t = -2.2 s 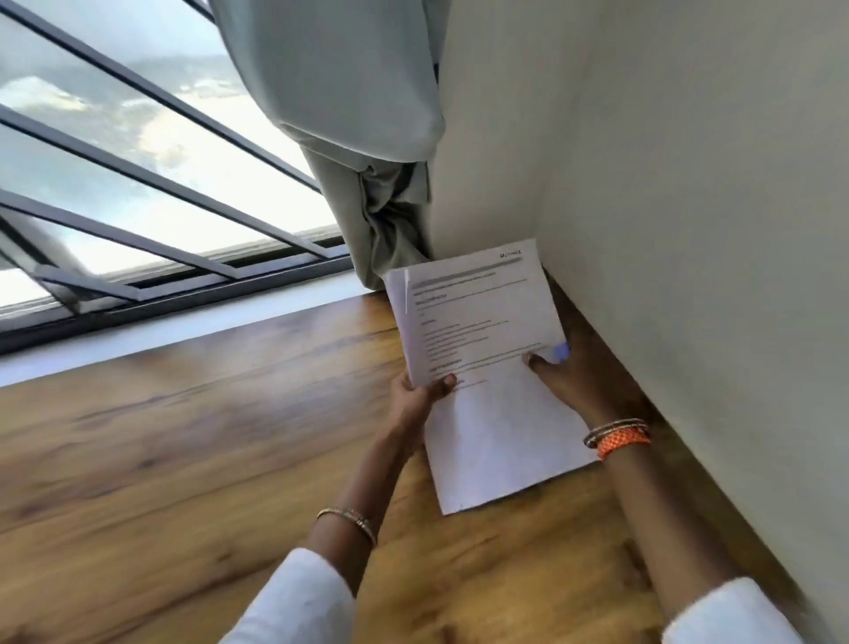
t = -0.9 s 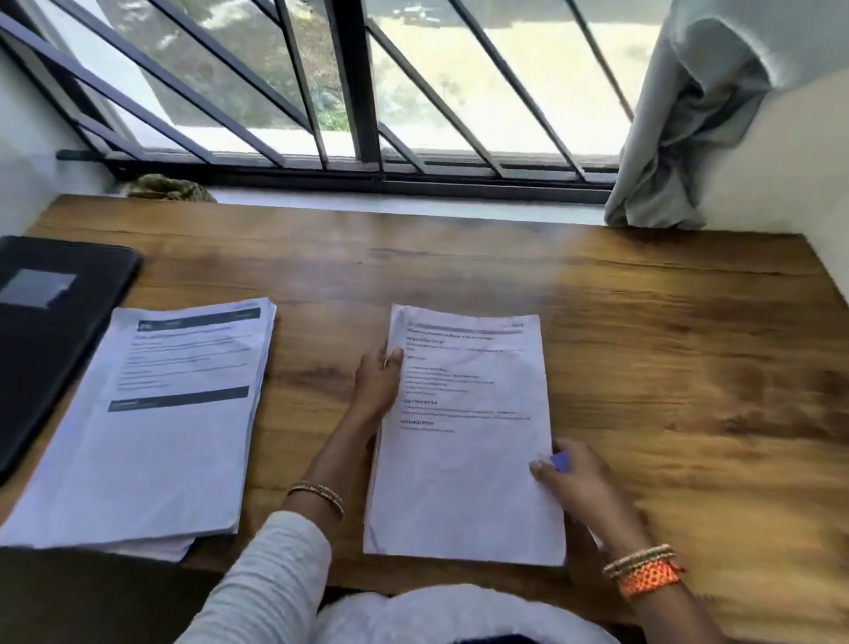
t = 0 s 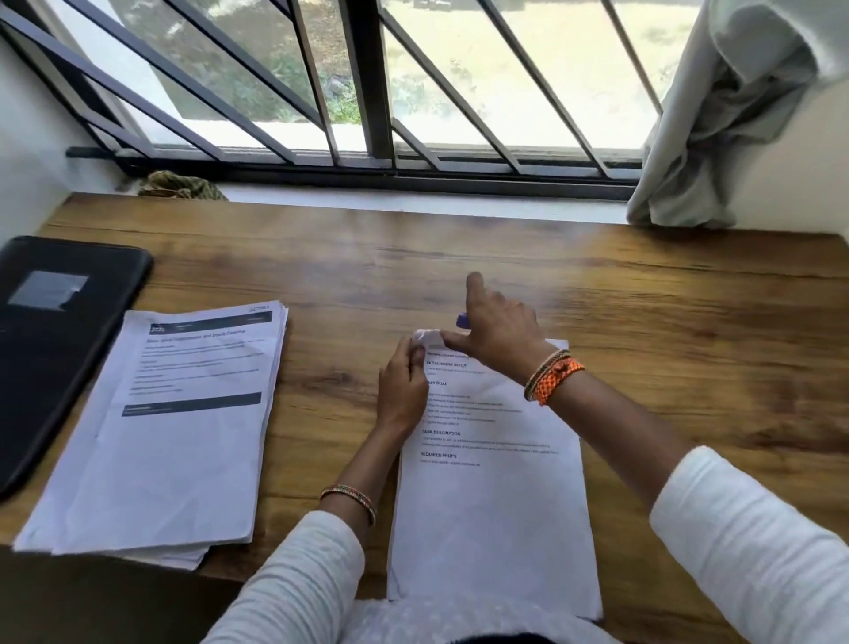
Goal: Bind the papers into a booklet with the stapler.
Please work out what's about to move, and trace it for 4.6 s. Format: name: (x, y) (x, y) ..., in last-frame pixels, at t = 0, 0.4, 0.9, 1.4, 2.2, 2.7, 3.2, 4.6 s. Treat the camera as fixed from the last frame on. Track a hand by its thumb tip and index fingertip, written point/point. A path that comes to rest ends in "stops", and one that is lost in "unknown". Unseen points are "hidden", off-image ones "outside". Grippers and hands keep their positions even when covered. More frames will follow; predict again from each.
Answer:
white printed paper bundle with grey header: (491, 465) (493, 465) (491, 475) (495, 480) (490, 484) (493, 475) (493, 463) (499, 469)
small blue and silver stapler: (464, 321) (465, 329) (439, 341) (435, 350) (439, 349) (436, 351) (487, 327) (436, 345)
left hand: (419, 346)/(429, 345) (417, 358)/(431, 343) (417, 353)/(428, 342) (414, 358)/(426, 352) (416, 354)/(418, 366) (416, 353)/(416, 367) (423, 346)/(426, 358) (437, 351)/(435, 366)
right hand: (441, 328)/(468, 288) (459, 337)/(463, 319) (442, 357)/(443, 334) (436, 360)/(439, 344) (433, 366)/(440, 357) (433, 357)/(431, 349) (468, 337)/(473, 307) (439, 357)/(435, 343)

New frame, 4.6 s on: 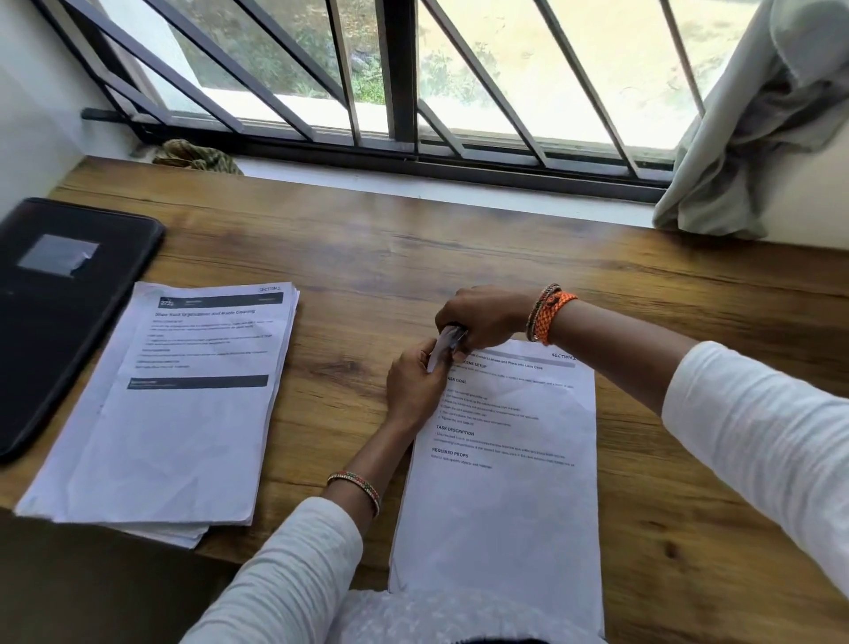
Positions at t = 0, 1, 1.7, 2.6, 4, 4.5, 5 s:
white printed paper bundle with grey header: (504, 471) (509, 486) (507, 496) (504, 504) (179, 435) (281, 444) (378, 479)
small blue and silver stapler: (448, 341) (476, 348) (457, 348) (451, 341) (435, 369) (704, 487) (735, 545)
left hand: (449, 347)/(446, 362) (439, 351)/(447, 344) (441, 345)/(448, 344) (447, 342)/(446, 347) (215, 292)/(225, 289) (321, 300)/(314, 296) (368, 319)/(365, 314)
right hand: (451, 353)/(448, 339) (466, 350)/(473, 347) (453, 349)/(465, 342) (451, 346)/(460, 342) (432, 375)/(444, 368) (703, 512)/(731, 460) (651, 473)/(670, 453)

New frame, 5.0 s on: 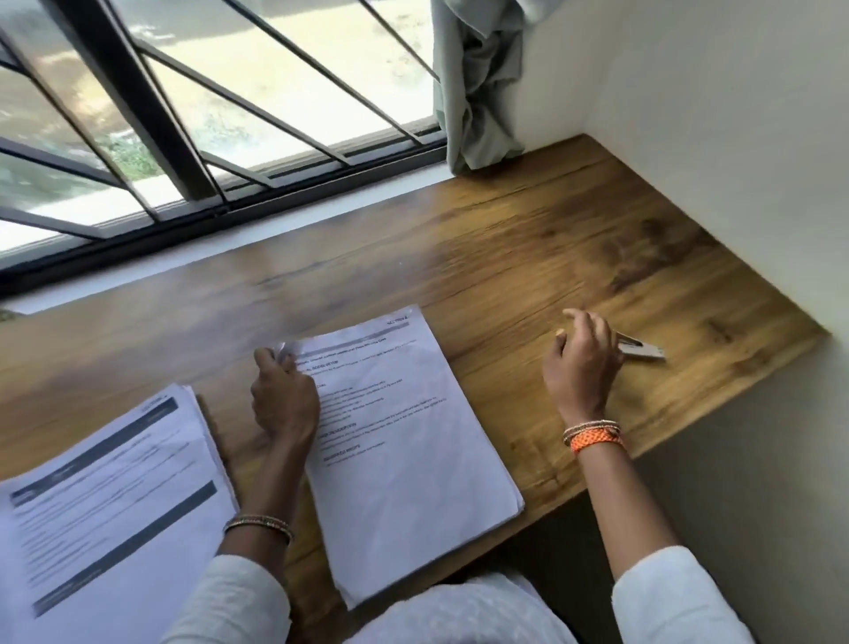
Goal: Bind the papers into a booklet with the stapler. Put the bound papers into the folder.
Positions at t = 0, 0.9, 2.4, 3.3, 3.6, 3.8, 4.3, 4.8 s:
white printed paper bundle with grey header: (398, 445) (45, 579) (113, 550) stops
paper stack with dark printed bands: (113, 538) (69, 630) (473, 501) stops
black zip folder with clear sleeves: outside outside outside (121, 477) (96, 479) (41, 573) (98, 446) (161, 460)
left hand: (281, 366)/(275, 364) outside outside (109, 606)/(108, 541) (59, 599)/(71, 584) outside outside (66, 440)/(57, 412)
right hand: (560, 338)/(562, 318) (277, 404)/(267, 395) outside (248, 480)/(279, 426) (159, 546)/(112, 485) (78, 487)/(50, 481) (27, 249)/outside (115, 358)/(137, 299)

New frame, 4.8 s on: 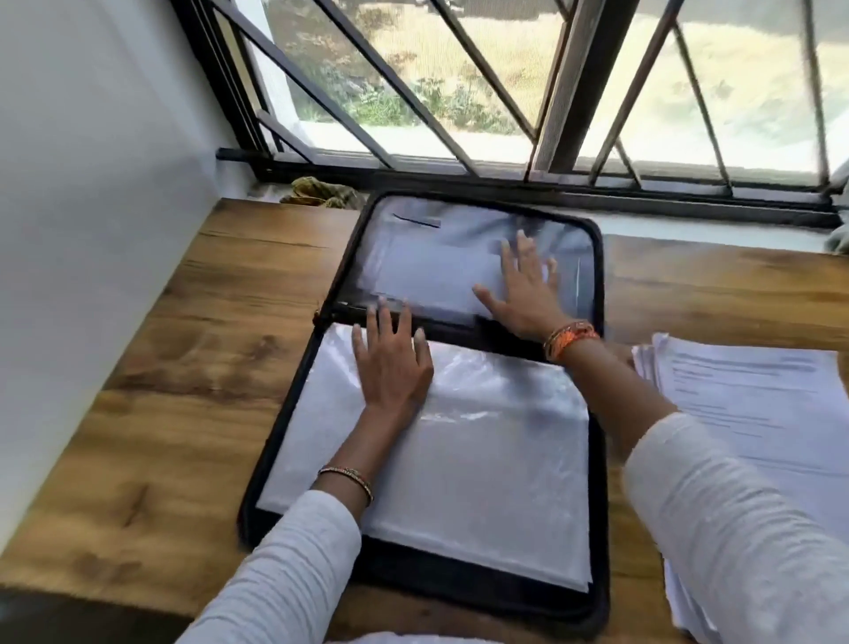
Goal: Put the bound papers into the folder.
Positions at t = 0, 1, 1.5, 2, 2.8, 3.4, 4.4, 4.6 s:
white printed paper bundle with grey header: (776, 445) (776, 445) (802, 503) outside (820, 449) outside outside outside
left hand: (418, 335)/(406, 305) (534, 425)/(545, 413) (667, 338)/(643, 341) (792, 326)/(798, 326) (706, 347)/(696, 340) outside outside (792, 384)/(782, 362)
right hand: (474, 287)/(505, 242) (659, 449)/(663, 420) (714, 415)/(713, 380) outside outside outside outside outside

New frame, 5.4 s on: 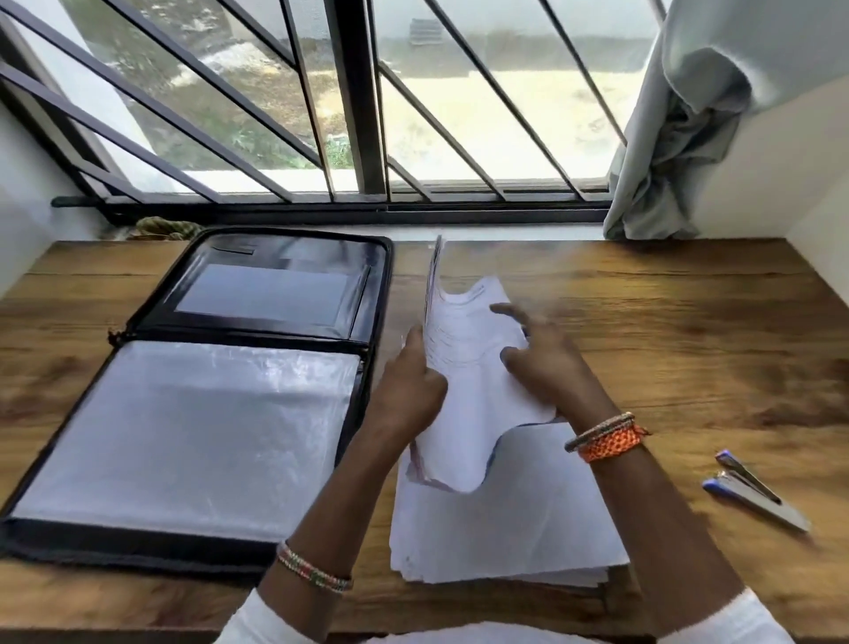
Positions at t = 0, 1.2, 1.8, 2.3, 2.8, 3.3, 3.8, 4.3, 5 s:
white printed paper bundle with grey header: (475, 378) (454, 406) (460, 419) (458, 414) (460, 417) (464, 411) (408, 411) (445, 413) (373, 439)
left hand: (427, 371)/(433, 315) (319, 425)/(304, 422) (309, 391)/(298, 369) (306, 411)/(318, 371) (291, 398)/(300, 392) (327, 392)/(315, 400) (306, 357)/(307, 366) (316, 337)/(323, 329) (269, 441)/(265, 439)
right hand: (513, 345)/(492, 291) (415, 368)/(420, 353) (421, 384)/(432, 385) (425, 381)/(436, 382) (423, 383)/(435, 381) (432, 380)/(439, 385) (433, 424)/(417, 425) (428, 420)/(416, 427) (359, 445)/(334, 413)

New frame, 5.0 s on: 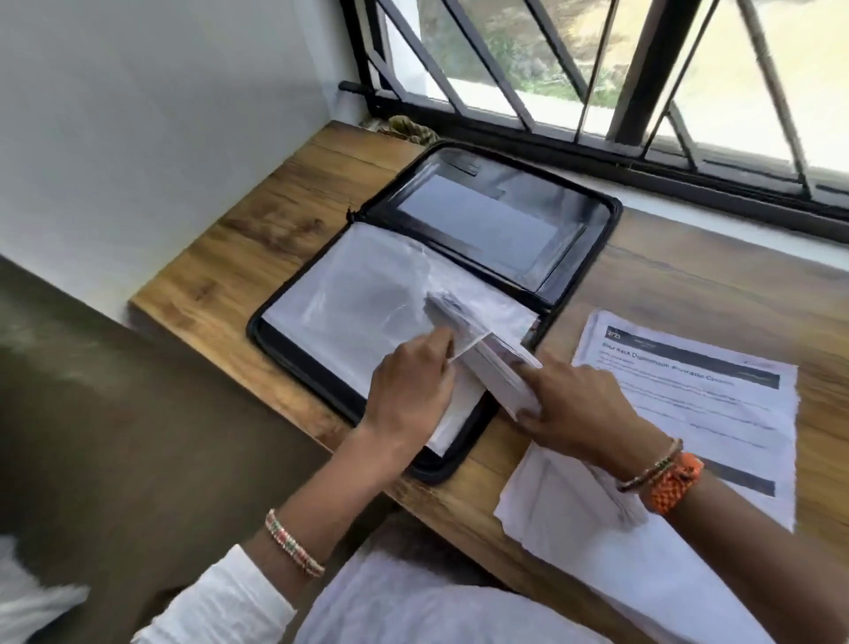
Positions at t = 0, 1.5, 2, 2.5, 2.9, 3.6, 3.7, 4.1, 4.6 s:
white printed paper bundle with grey header: (531, 398) (496, 398) (492, 398) (489, 399) (474, 405) (460, 383) (437, 363) (393, 336) (370, 326)
left hand: (447, 355)/(446, 352) (443, 400)/(431, 408) (441, 426)/(431, 429) (437, 438)/(428, 439) (433, 433)/(424, 442) (430, 423)/(419, 436) (432, 424)/(420, 437) (421, 445)/(411, 457) (428, 419)/(414, 436)
right hand: (517, 397)/(504, 357) (457, 379)/(461, 327) unknown

